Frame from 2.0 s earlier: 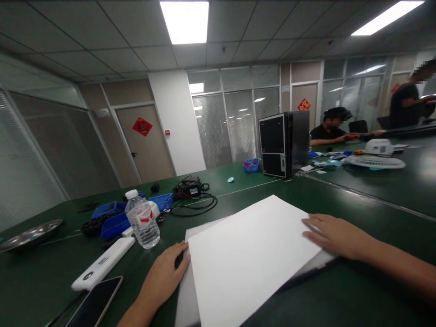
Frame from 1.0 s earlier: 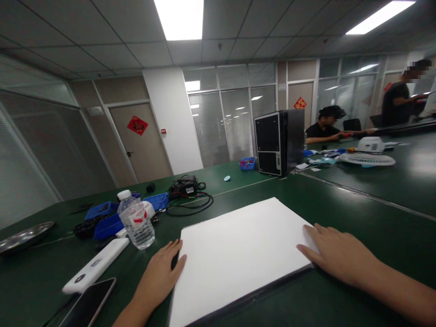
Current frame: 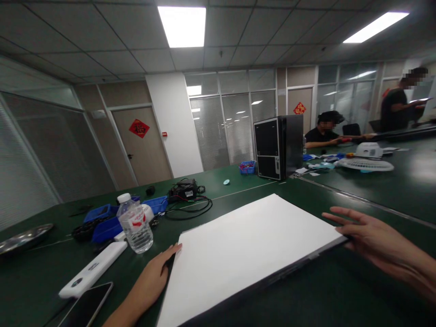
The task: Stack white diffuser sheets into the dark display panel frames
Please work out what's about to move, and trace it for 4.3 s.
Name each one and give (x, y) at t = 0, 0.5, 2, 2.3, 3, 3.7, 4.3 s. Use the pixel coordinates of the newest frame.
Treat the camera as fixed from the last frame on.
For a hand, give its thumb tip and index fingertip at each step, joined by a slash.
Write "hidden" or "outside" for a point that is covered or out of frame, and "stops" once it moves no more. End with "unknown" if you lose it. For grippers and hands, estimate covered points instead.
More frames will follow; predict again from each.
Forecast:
dark display panel frame: (259, 268) (252, 268) (335, 189) (334, 190) (276, 263) (238, 260) (238, 260)
opaque white sheet: (249, 247) (244, 246) hidden hidden (404, 213) (371, 199) (332, 206)
left hand: (167, 266)/(181, 245) (179, 266)/(187, 249) (173, 265)/(179, 255) (173, 266)/(180, 255) (179, 259)/(183, 244) (181, 265)/(180, 246) (178, 261)/(178, 243)
right hand: (335, 226)/(323, 208) (315, 226)/(313, 213) (378, 203)/(364, 192) (373, 200)/(361, 191) (305, 319)/(282, 296) (349, 204)/(353, 205) (311, 216)/(295, 209)

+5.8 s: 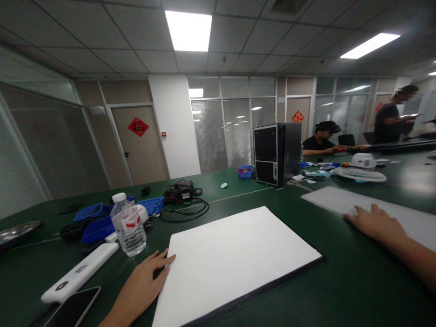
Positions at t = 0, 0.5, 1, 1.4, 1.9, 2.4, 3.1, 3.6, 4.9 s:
translucent diffuser sheet: (375, 213) (355, 215) (260, 247) (236, 256) (235, 258) (235, 258) (235, 258) hidden hidden
translucent diffuser sheet: hidden (381, 214) (381, 214) (381, 214) (381, 214) (379, 217) (270, 246) (246, 253) (237, 259)
translucent diffuser sheet: hidden hidden hidden hidden hidden (391, 217) (391, 217) (391, 217) (391, 227)
left hand: (168, 267)/(174, 255) (169, 267)/(176, 256) (172, 262)/(175, 256) (170, 269)/(171, 256) (172, 264)/(168, 262) (174, 265)/(174, 255) (176, 264)/(176, 254) (177, 262)/(176, 254) (176, 268)/(177, 253)
right hand: (345, 213)/(353, 213) (334, 215)/(335, 217) (265, 279)/(254, 268) (250, 304)/(232, 287) (323, 212)/(326, 206) (334, 216)/(329, 214) (289, 234)/(287, 234) (289, 239)/(285, 237) (334, 218)/(332, 214)

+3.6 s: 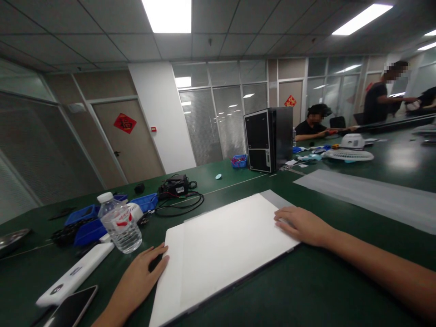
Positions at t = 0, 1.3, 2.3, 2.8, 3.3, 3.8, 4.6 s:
dark display panel frame: (232, 256) (232, 256) hidden hidden hidden hidden (249, 266)
translucent diffuser sheet: (368, 195) (374, 202) (260, 224) (234, 242) (234, 245) (232, 246) (239, 239)
right hand: (278, 223)/(275, 221) (323, 198)/(321, 195) (295, 206)/(294, 203) (284, 221)/(277, 217) (282, 230)/(274, 223) (286, 230)/(275, 218) (298, 213)/(285, 190)

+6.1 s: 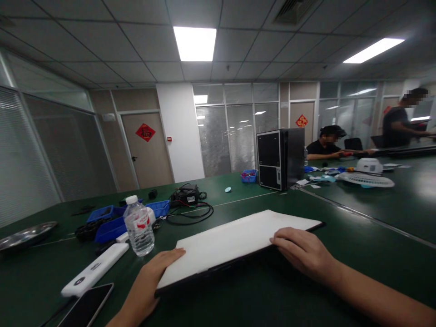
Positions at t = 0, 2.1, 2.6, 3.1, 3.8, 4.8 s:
dark display panel frame: (238, 256) (316, 250) (271, 246) (270, 253) stops
translucent diffuser sheet: (235, 241) (396, 227) (396, 227) (379, 224) (292, 223) (246, 244)
left hand: (177, 272)/(184, 254) (185, 260)/(189, 247) (192, 275)/(198, 258) (184, 263)/(185, 253) (188, 270)/(188, 253) (187, 268)/(188, 253)
right hand: (284, 248)/(270, 242) (358, 315)/(338, 282) (302, 242)/(294, 235) (331, 221)/(324, 215) (298, 241)/(289, 234) (295, 241)/(288, 239)

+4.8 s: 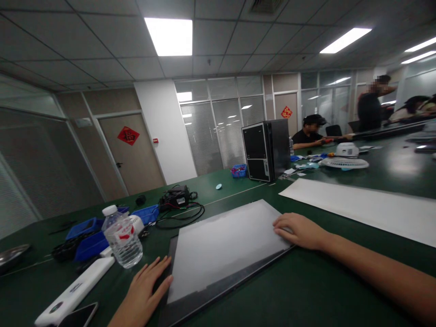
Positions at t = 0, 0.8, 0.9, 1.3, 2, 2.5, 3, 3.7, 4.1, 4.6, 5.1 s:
translucent diffuser sheet: hidden hidden hidden hidden hidden (370, 213) (370, 213) (370, 213) (370, 213) (359, 215) (272, 232)
translucent diffuser sheet: (361, 207) (361, 207) (361, 207) (361, 207) (363, 212) (272, 226) (242, 242) (227, 255) stops
translucent diffuser sheet: (228, 243) (225, 251) (227, 251) (226, 254) (226, 254) (226, 254) (226, 254) hidden hidden hidden hidden
right hand: (277, 233)/(272, 231) (278, 230)/(273, 226) (279, 224)/(277, 220) (281, 219)/(279, 220) (309, 209)/(305, 208) (284, 226)/(279, 222) (286, 223)/(281, 219) (284, 245)/(270, 230) (296, 216)/(290, 204) (307, 209)/(308, 208) (280, 244)/(268, 234)

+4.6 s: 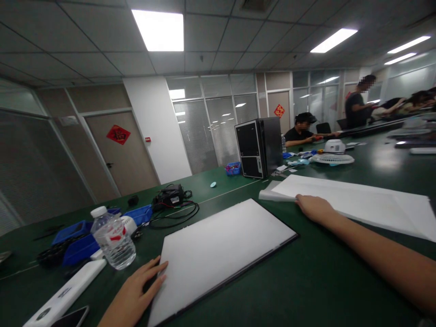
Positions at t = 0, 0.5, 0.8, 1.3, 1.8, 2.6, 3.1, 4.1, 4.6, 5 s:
opaque white sheet: (353, 201) (353, 201) (353, 201) (353, 201) (353, 201) (294, 206) (269, 218) (218, 243) (216, 248) (218, 250)
translucent diffuser sheet: (341, 206) (258, 225) (259, 226) (220, 247) (215, 253) (215, 253) (215, 253) (215, 253) hidden hidden
right hand: (296, 203)/(297, 202) (270, 237)/(258, 228) (276, 217)/(275, 213) (272, 226)/(267, 223) (281, 211)/(276, 206) (279, 220)/(276, 221) (285, 208)/(288, 208) (276, 223)/(271, 219) (276, 226)/(269, 223) (276, 219)/(271, 214)

